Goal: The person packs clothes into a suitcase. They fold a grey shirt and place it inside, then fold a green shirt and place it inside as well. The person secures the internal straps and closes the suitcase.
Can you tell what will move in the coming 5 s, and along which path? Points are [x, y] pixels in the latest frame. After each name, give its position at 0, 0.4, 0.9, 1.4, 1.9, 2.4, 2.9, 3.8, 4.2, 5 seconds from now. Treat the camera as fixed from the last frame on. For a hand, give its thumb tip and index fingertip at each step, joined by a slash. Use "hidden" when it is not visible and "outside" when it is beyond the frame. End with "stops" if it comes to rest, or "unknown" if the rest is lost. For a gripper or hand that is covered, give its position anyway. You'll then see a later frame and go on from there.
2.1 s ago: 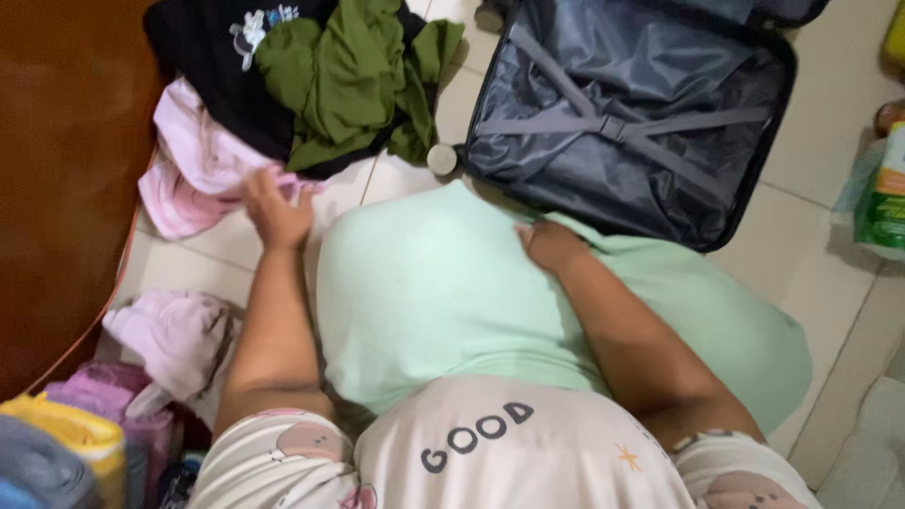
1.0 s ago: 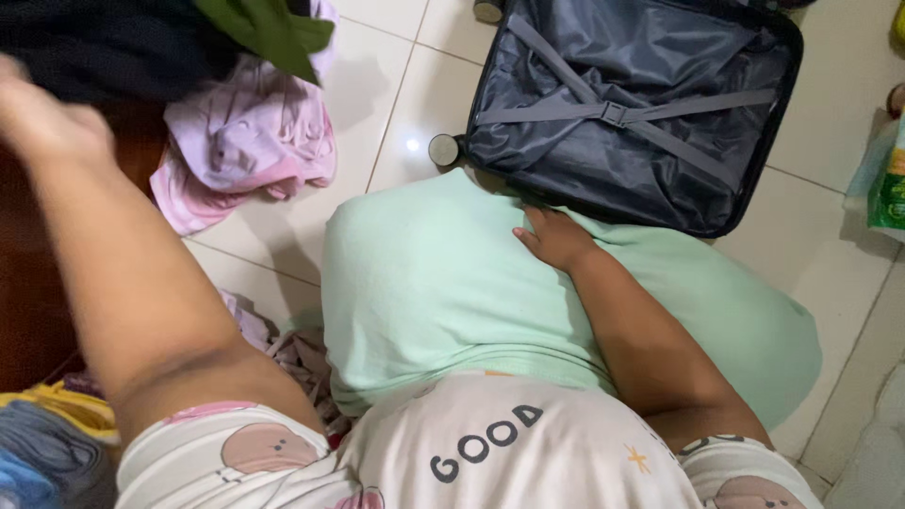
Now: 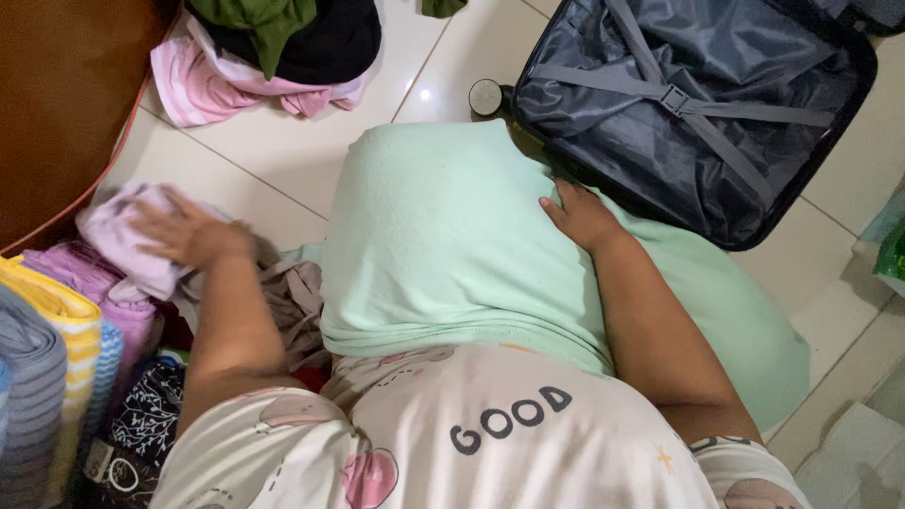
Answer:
lilac garment: [139, 238] [208, 203] [261, 82] [266, 85] [289, 72] stops
greyish-mauve garment: [287, 304] [278, 301] [299, 222] [273, 199] [232, 193] [232, 193] [242, 196] [308, 202] stops
left hand: [247, 219]/[163, 190] [202, 203]/[182, 177] [309, 176]/[220, 125] [203, 151]/[169, 114] [349, 172]/[337, 159] [336, 220]/[328, 216] [306, 191]/[302, 192] [351, 68]/[315, 3] [339, 54]/[318, 20] [555, 81]/[543, 78]
right hand: [543, 202]/[557, 178] [547, 201]/[561, 181] [546, 203]/[559, 184] [546, 204]/[559, 187] [541, 206]/[555, 193] [537, 203]/[553, 191] [536, 202]/[551, 193] [537, 201]/[562, 194] [579, 163]/[588, 137] [612, 200]/[674, 105]

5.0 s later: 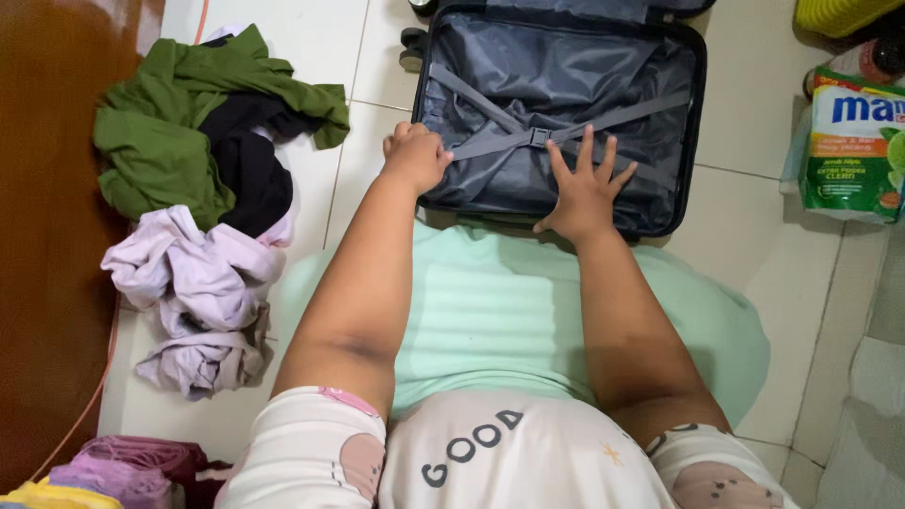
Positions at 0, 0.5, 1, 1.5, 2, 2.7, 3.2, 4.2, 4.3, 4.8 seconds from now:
yellow suitcase with grey lining: [557, 113] [644, 74] [657, 66] [662, 48] [636, 49] [605, 80] [573, 97] [557, 88] [553, 86] [568, 93]
left hand: [448, 156]/[438, 157] [495, 168]/[521, 135] [475, 190]/[475, 170] [468, 137]/[460, 114] [508, 134]/[529, 86] [529, 184]/[533, 176] [507, 189]/[509, 185] [338, 161]/[338, 137] [335, 157]/[337, 133] [336, 152]/[340, 130]
right hand: [536, 237]/[550, 142] [587, 176]/[596, 152] [509, 143]/[533, 121] [590, 192]/[589, 179] [652, 233]/[650, 218] [705, 238]/[708, 218] [708, 220]/[704, 211] [744, 210]/[730, 198] [755, 210]/[735, 197] [811, 205]/[764, 183]

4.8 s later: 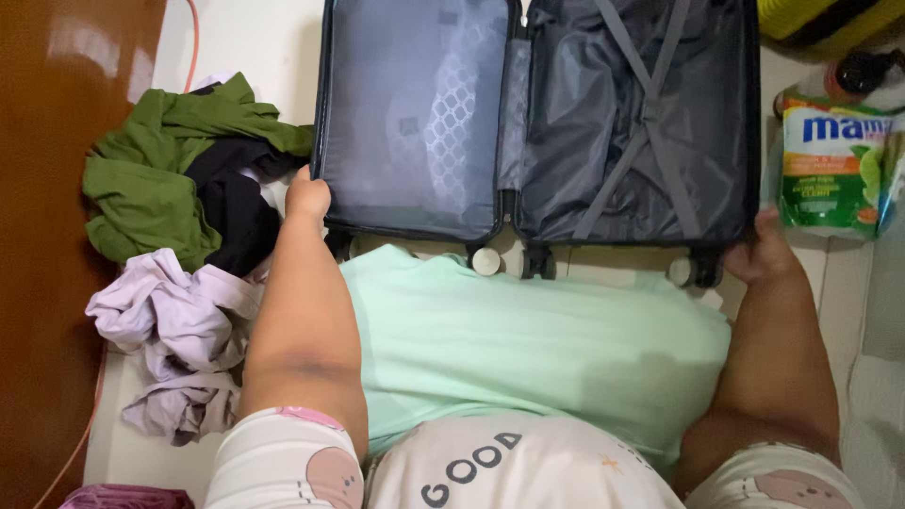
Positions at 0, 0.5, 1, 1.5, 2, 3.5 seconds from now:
yellow suitcase with grey lining: [530, 119] [579, 102] [618, 101] [612, 88] [604, 98] [608, 103]
left hand: [318, 184]/[321, 164] [361, 179]/[364, 161] [437, 159]/[436, 136] [520, 178]/[512, 150] [526, 182]/[525, 169] [535, 134]/[519, 141]
right hand: [761, 207]/[721, 190] [811, 179]/[852, 117] [768, 68]/[819, 44] [580, 165]/[596, 66] [534, 160]/[526, 132] [536, 165]/[533, 131]

